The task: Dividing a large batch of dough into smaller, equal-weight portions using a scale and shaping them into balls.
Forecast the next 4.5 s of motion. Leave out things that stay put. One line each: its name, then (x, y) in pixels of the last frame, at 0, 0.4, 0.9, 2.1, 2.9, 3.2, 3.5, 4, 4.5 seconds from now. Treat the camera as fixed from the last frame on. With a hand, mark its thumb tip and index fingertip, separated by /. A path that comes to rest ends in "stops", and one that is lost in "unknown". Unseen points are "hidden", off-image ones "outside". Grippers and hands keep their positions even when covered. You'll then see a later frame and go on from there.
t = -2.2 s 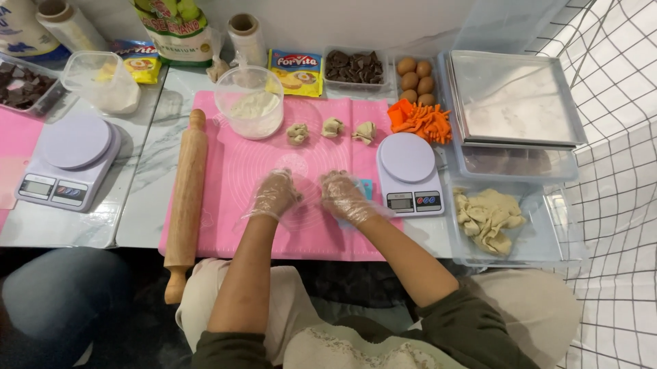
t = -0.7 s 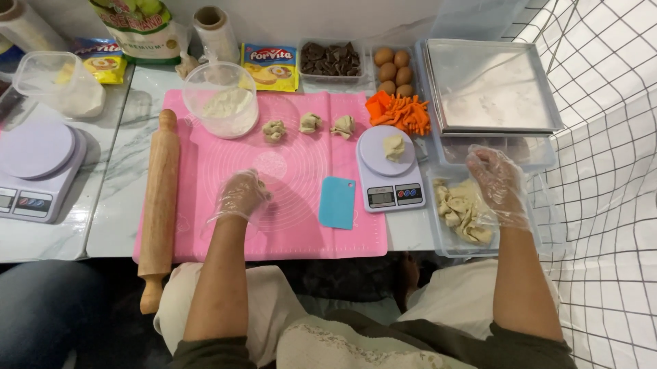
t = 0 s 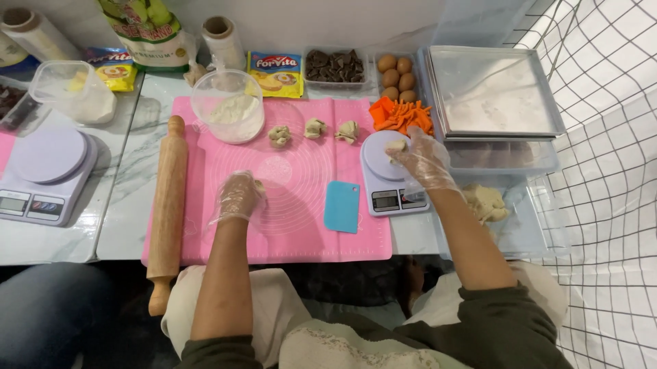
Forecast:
blue plastic dough scraper: (342, 206) (342, 206) (328, 211) (304, 166) (291, 163) (287, 170) (296, 167) (330, 185) (333, 186)
lumpy dough portion: (395, 150) (316, 180) (306, 189) (303, 191) (299, 191) (298, 191) (296, 191) (289, 185) (335, 166)
left hand: (260, 192)/(252, 186) (268, 198)/(250, 189) (275, 184)/(258, 172) (299, 190)/(288, 187) (308, 195)/(295, 200) (305, 192)/(292, 203) (303, 204)/(289, 201) (297, 191)/(291, 186) (317, 190)/(307, 161)
right hand: (389, 154)/(404, 135) (316, 182)/(313, 170) (329, 225)/(329, 175) (309, 171)/(308, 135) (297, 183)/(295, 152) (281, 160)/(296, 176) (299, 180)/(302, 153) (329, 173)/(344, 146) (322, 175)/(330, 156)

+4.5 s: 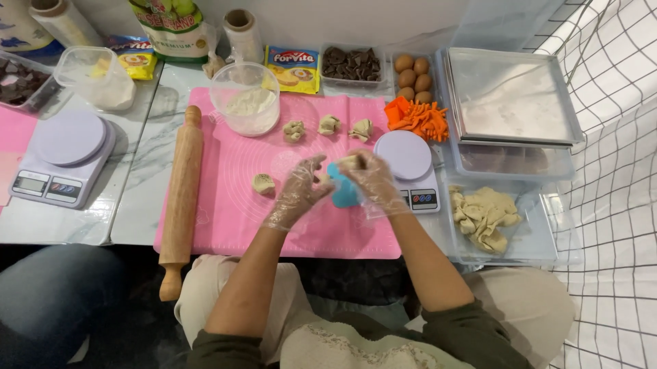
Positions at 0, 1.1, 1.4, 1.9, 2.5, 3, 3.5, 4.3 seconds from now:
blue plastic dough scraper: (344, 187) (344, 187) (344, 187) (346, 180) (348, 159) (328, 158) (320, 156) (327, 208)
lumpy dough portion: (351, 163) (410, 150) stops
left hand: (332, 186)/(323, 157) (276, 185)/(261, 168) (274, 187)/(264, 179) (316, 180)/(309, 173) (322, 186)/(312, 177) (317, 188)/(312, 181) (322, 188)/(319, 182) (292, 161)/(288, 164)
right hand: (337, 171)/(346, 153) (457, 134)/(464, 129) (416, 159)/(422, 150) (345, 205)/(363, 198) (339, 163)/(350, 137) (321, 169)/(330, 141) (310, 155)/(320, 168) (321, 225)/(328, 200)

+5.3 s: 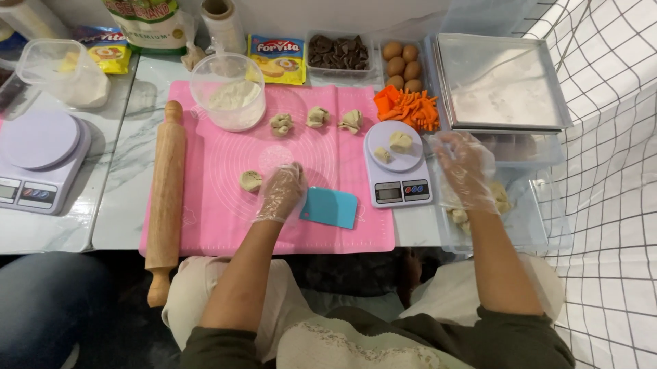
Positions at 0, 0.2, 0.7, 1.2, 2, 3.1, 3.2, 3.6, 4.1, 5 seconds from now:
lumpy dough portion: (400, 141) (400, 141) (400, 141) (396, 140) (348, 133) (348, 140) stops
left hand: (304, 177)/(302, 176) (303, 176)/(301, 176) (303, 178)/(301, 178) (277, 161)/(269, 151) (238, 163)/(230, 157) (278, 185)/(265, 177) (279, 186)/(266, 177) (284, 187)/(268, 177) (293, 190)/(271, 175) (295, 189)/(272, 170)
right hand: (434, 151)/(437, 139) (459, 156)/(465, 151) (430, 157)/(439, 146) (381, 151)/(399, 132) (348, 139)/(346, 129) (445, 195)/(450, 191) (449, 190)/(452, 198) (464, 189)/(474, 181) (474, 198)/(503, 175) (462, 237)/(481, 236)

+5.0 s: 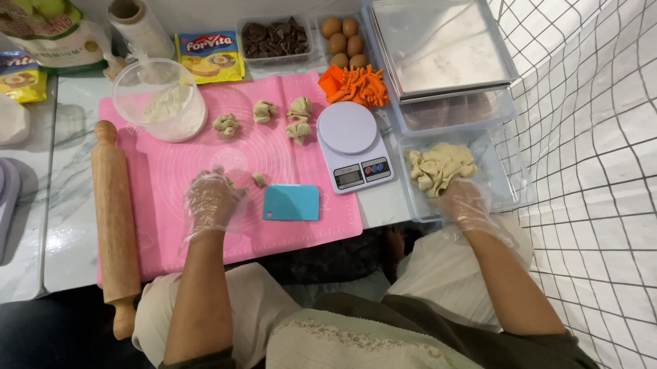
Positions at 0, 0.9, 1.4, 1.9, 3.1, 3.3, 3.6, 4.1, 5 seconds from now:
round dough portion: (227, 184) (227, 184) (234, 177) (240, 170) (294, 185) (297, 184) (321, 144) (350, 120) (357, 119)
large batch of dough: (439, 168) (466, 160) (471, 159) (433, 178) (390, 184) stops
left hand: (249, 191)/(222, 177) (206, 179)/(195, 169) (269, 176)/(237, 169) (252, 170)/(242, 165) (285, 170)/(296, 169) (280, 168)/(296, 173) (257, 156)/(283, 160) (228, 153)/(254, 154) (220, 152)/(247, 154)
right hand: (424, 210)/(443, 205) (492, 158)/(478, 163) (498, 154)/(497, 161) (428, 190)/(438, 182) (283, 202)/(281, 165) (282, 195)/(280, 167) (308, 161)/(308, 136) (342, 129)/(345, 108) (396, 155)/(408, 150)

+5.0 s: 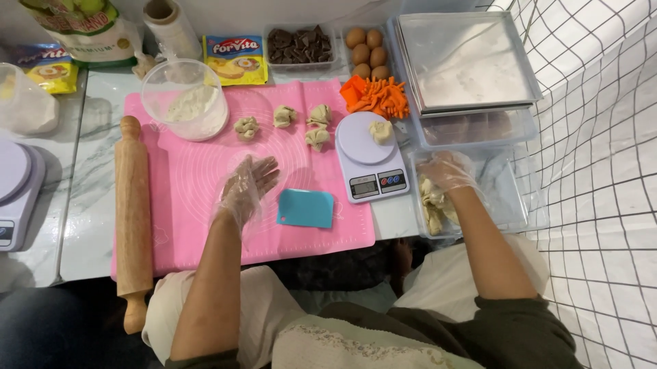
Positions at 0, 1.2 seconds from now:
right hand: (417, 170)/(429, 165) (441, 120)/(450, 129)

